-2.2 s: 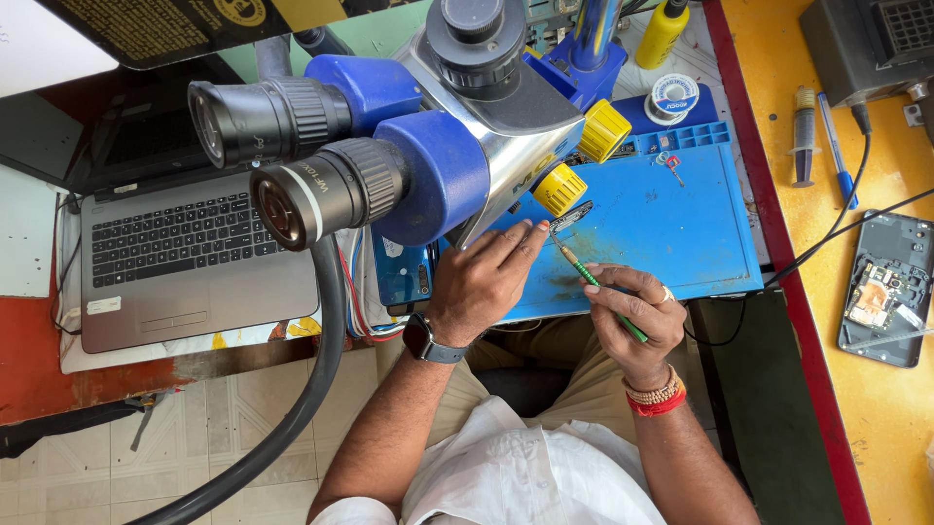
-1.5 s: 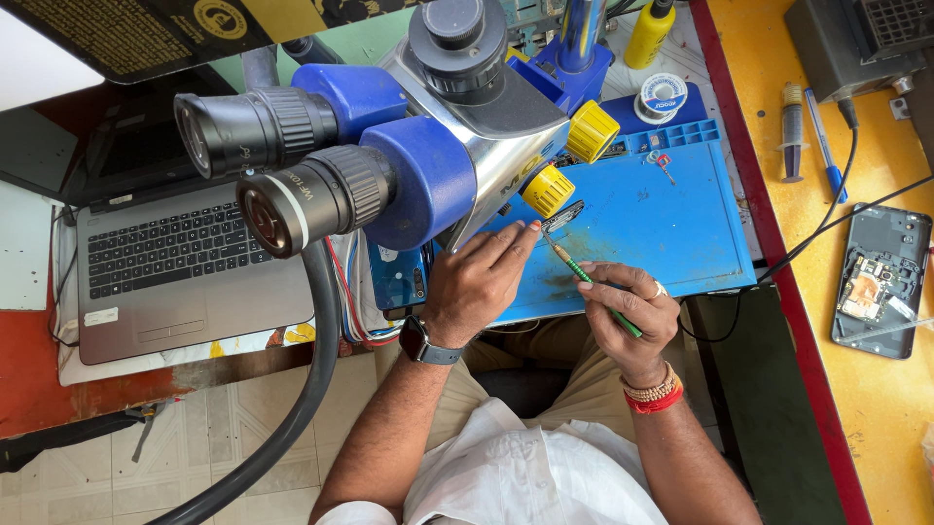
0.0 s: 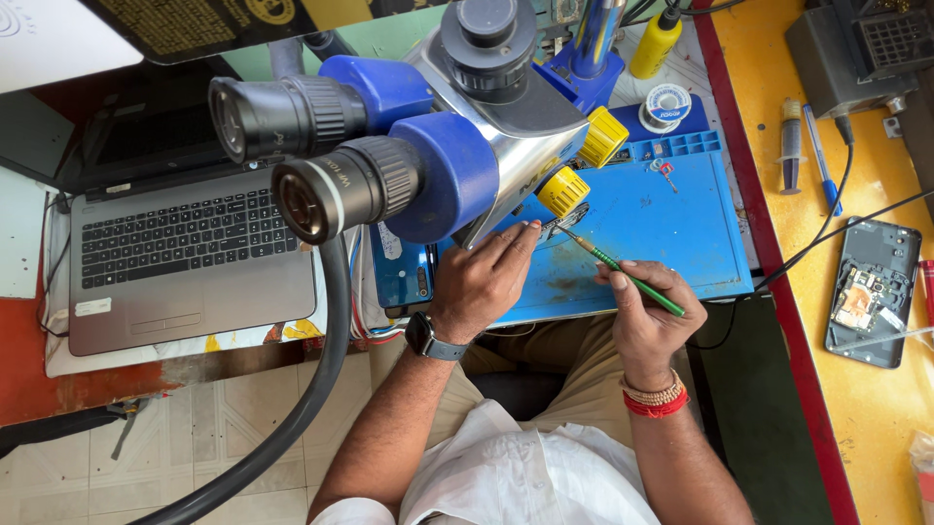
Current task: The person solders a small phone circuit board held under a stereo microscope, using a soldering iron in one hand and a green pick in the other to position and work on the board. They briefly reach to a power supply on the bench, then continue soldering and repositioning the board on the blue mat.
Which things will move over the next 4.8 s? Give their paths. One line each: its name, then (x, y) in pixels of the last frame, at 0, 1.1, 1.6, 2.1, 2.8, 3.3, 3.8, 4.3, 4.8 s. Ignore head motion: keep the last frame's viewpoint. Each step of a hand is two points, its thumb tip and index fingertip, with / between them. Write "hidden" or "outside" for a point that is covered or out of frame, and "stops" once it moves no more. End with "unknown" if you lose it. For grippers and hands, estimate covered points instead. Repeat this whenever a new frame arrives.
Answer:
green-handled pick: (619, 268) (631, 279) (631, 278) (631, 278) (647, 278) (663, 272) (663, 287) (632, 289) (625, 292)
small phone circuit board: (566, 220) (578, 254) (579, 254) (578, 253) (580, 253) (577, 253) (573, 239) stops
left hand: (526, 245)/(534, 222) (533, 266)/(547, 252) (537, 267)/(552, 248) (536, 271)/(548, 252) (539, 268)/(552, 251) (535, 263)/(547, 251) (530, 258)/(540, 242) (532, 265)/(544, 248) (533, 266)/(545, 246)
right hand: (617, 272)/(624, 264) (630, 282)/(640, 279) (629, 282)/(636, 278) (626, 283)/(636, 279) (646, 282)/(655, 278) (669, 273)/(673, 267) (657, 278)/(667, 269) (607, 268)/(615, 272) (597, 268)/(610, 277)

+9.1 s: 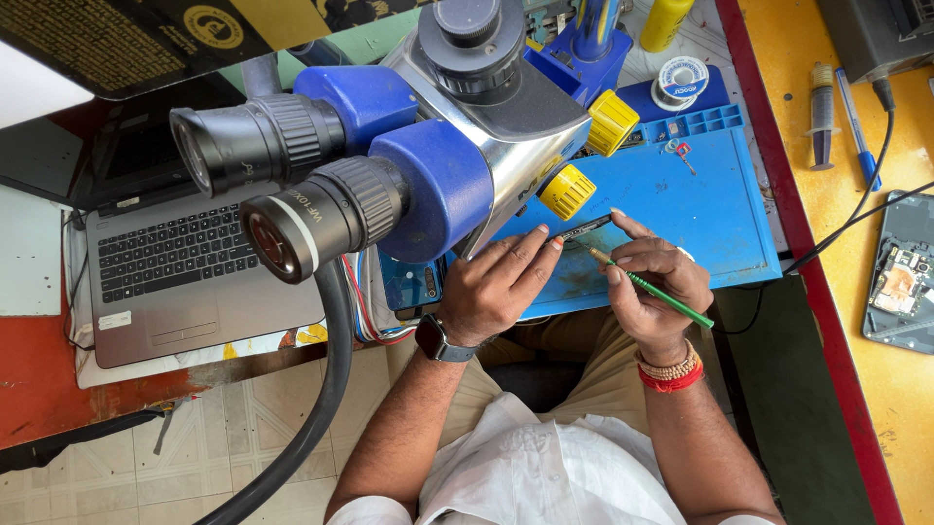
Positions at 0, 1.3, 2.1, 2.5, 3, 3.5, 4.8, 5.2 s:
green-handled pick: (642, 283) (675, 285) (675, 282) (677, 278) (662, 248) (698, 223) (626, 200) (626, 200)
small phone circuit board: (584, 227) (582, 225) (588, 229) (587, 229) (577, 234) (560, 237) (550, 233) (549, 237)
left hand: (544, 260)/(555, 241) (559, 243)/(545, 219) (565, 250)/(558, 232) (560, 249)/(556, 233) (547, 254)/(543, 235) (528, 254)/(526, 236) (515, 250)/(516, 228) (513, 254)/(517, 234)
right hand: (614, 260)/(624, 266) (657, 259)/(670, 263) (653, 258)/(664, 263) (653, 255)/(669, 258) (631, 235)/(635, 230) (671, 243)/(655, 214) outside outside

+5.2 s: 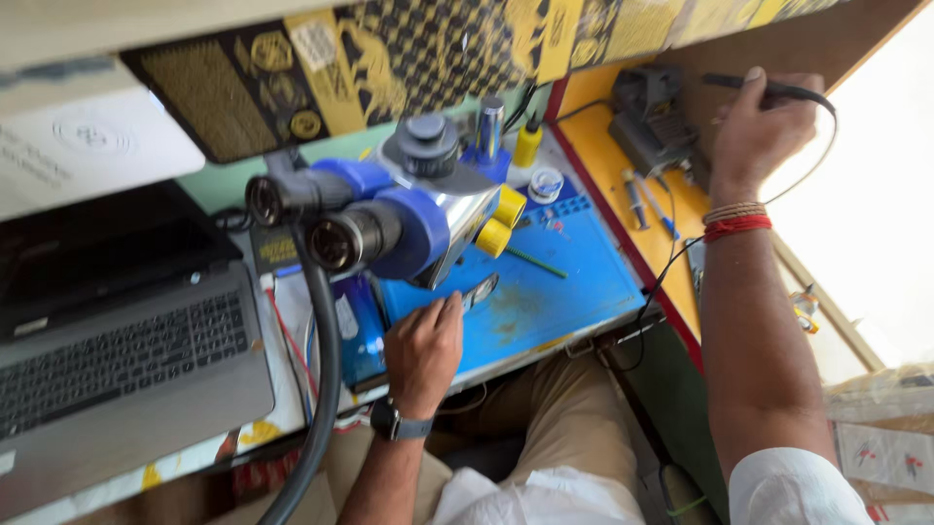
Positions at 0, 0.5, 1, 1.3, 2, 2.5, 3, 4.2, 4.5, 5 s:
black soldering iron: (747, 85) (732, 126) (725, 141) (705, 128) (634, 155) (566, 135) (588, 198) (617, 187) (666, 236) (674, 296)
solder wire spool: (544, 184) (544, 184) (544, 184) (544, 184) (544, 184) (541, 180) (565, 229) (567, 221) stops
right hand: (763, 48)/(771, 68) (746, 100)/(742, 116) (722, 111)/(724, 113) (698, 99)/(705, 98) (602, 170)/(607, 167) (520, 184)/(540, 147) (554, 241)/(577, 210) (585, 223)/(598, 212) (699, 262)/(691, 229) (678, 289)/(684, 292)

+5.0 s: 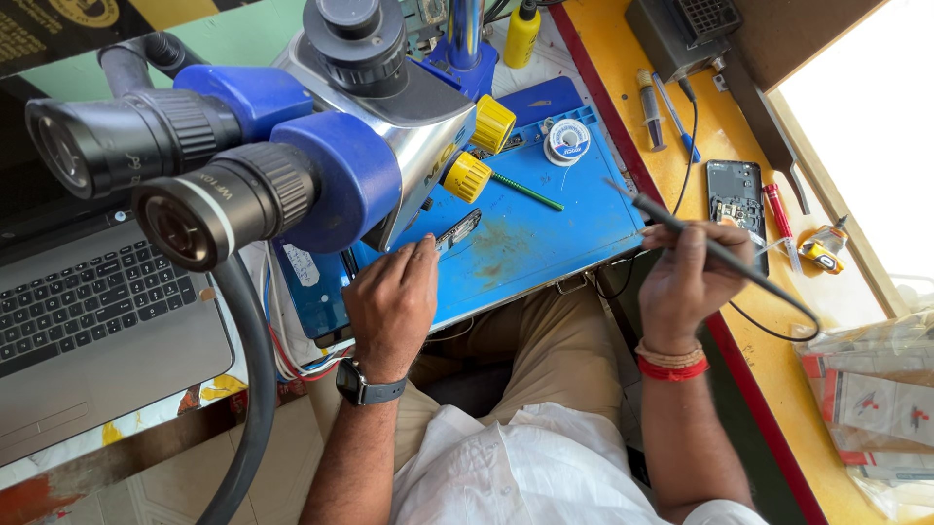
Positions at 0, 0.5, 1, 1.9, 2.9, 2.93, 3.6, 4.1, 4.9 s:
black soldering iron: (689, 236) (655, 247) (640, 251) (724, 28) (795, 97) (785, 120) (642, 246) (634, 244) (633, 244)
right hand: (695, 228)/(701, 231) (635, 228)/(635, 221) (619, 236)/(626, 230) outside (789, 76)/(803, 77) (777, 101)/(792, 105) (619, 230)/(623, 221) (609, 227)/(616, 218) (607, 226)/(613, 216)

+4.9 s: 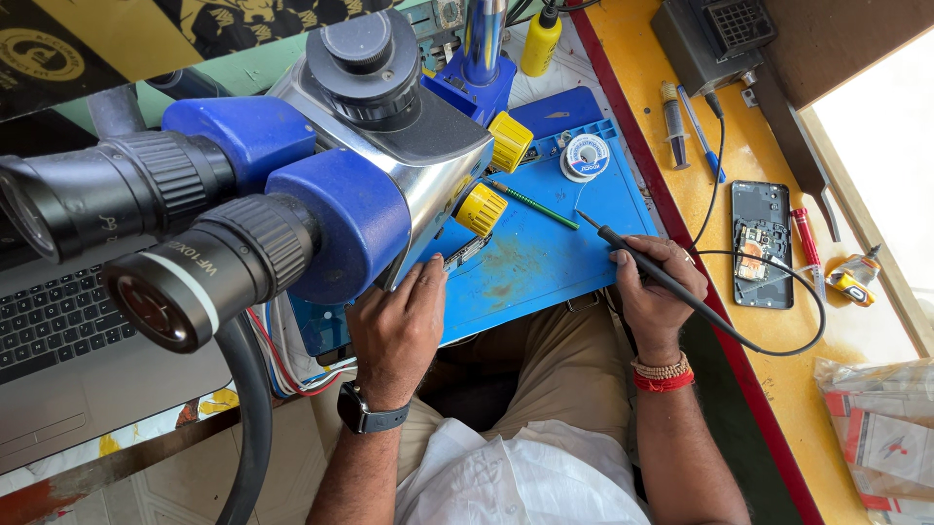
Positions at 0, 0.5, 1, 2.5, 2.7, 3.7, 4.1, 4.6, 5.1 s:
black soldering iron: (651, 268) (652, 268) (652, 268) (682, 270) (682, 276) (615, 317) (615, 324) (630, 330) (681, 291)
right hand: (624, 249)/(631, 239) (627, 248)/(634, 240) (624, 247)/(630, 238) (668, 254)/(667, 251) (683, 259)/(673, 267) (596, 295)/(611, 298) (597, 302)/(608, 302) (611, 310)/(617, 305) (644, 280)/(649, 271)

